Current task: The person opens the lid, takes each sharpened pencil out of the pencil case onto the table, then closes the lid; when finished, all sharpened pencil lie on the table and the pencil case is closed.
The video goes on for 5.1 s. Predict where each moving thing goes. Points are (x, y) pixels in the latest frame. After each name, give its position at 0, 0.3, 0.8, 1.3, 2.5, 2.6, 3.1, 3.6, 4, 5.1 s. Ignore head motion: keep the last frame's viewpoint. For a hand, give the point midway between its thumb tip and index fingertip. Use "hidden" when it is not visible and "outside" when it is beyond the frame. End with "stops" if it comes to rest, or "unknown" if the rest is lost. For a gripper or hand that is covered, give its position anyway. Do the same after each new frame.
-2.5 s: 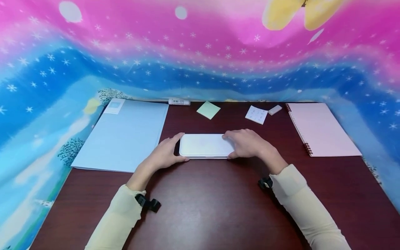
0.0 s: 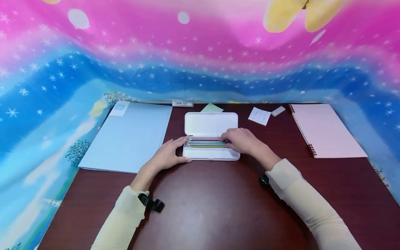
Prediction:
teal pencil: hidden hidden (207, 144) (216, 138) (265, 134) (265, 136) stops
light green pencil: hidden hidden hidden hidden hidden hidden hidden hidden (209, 142) (222, 134)
right hand: (219, 144) (220, 144) (220, 143) (235, 137) (277, 136) (276, 136) (275, 138) (247, 135) (223, 142) (237, 137)

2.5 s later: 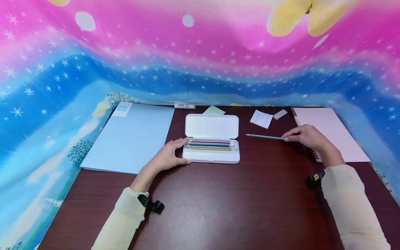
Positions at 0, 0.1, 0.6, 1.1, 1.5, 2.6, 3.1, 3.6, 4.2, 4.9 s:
light green pencil: hidden hidden hidden hidden (210, 144) (224, 136) (249, 136) (270, 140) (271, 145) (269, 141)
right hand: (279, 139) (278, 139) (277, 140) (249, 138) (225, 144) (239, 139) (263, 138) (282, 142) (284, 145) (280, 142)

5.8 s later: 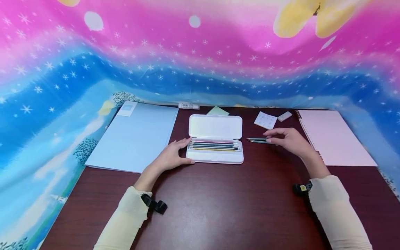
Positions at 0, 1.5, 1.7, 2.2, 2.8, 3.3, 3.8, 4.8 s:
yellow pencil: (214, 150) (214, 150) (214, 150) (213, 149) (217, 145) (243, 138) (266, 138) (275, 145)
right hand: (262, 137) (226, 149) (226, 149) (226, 149) (231, 143) (257, 138) (282, 139) (287, 147)

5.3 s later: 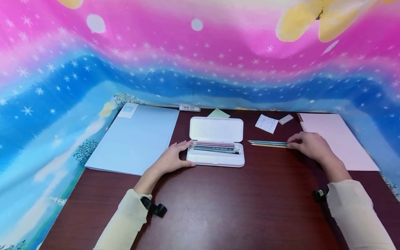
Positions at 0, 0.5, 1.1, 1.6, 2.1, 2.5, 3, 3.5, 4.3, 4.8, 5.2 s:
dark green pencil with black eraser: (216, 151) (216, 151) (216, 151) (215, 148) (218, 145) (232, 141) (255, 142) (271, 143) (276, 148) stops
right hand: (284, 144) (254, 141) (230, 149) (228, 153) (235, 146) (249, 143) (268, 143) (286, 146) (291, 149) (260, 141) (231, 148)

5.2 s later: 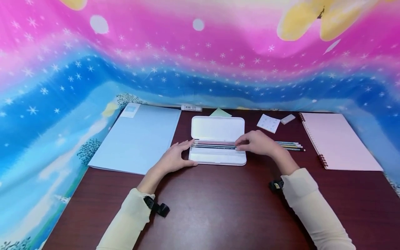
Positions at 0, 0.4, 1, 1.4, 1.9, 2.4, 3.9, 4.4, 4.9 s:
yellow pencil: hidden (215, 147) (218, 146) (244, 142) (271, 145) (280, 149) hidden (279, 150) (279, 150)
right hand: (233, 147) (230, 154) (233, 148) (253, 144) (279, 147) (290, 152) (251, 147) (227, 152) (228, 152)

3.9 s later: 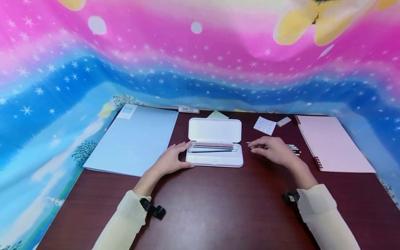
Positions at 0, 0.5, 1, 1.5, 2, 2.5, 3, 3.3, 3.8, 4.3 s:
dark blue pencil: (212, 151) (212, 151) (212, 152) (232, 146) (257, 147) (272, 154) (275, 153) stops
right hand: (247, 148) (224, 153) (225, 153) (248, 148) (271, 149) (285, 157) (290, 156) (288, 154) (266, 146) (226, 151)

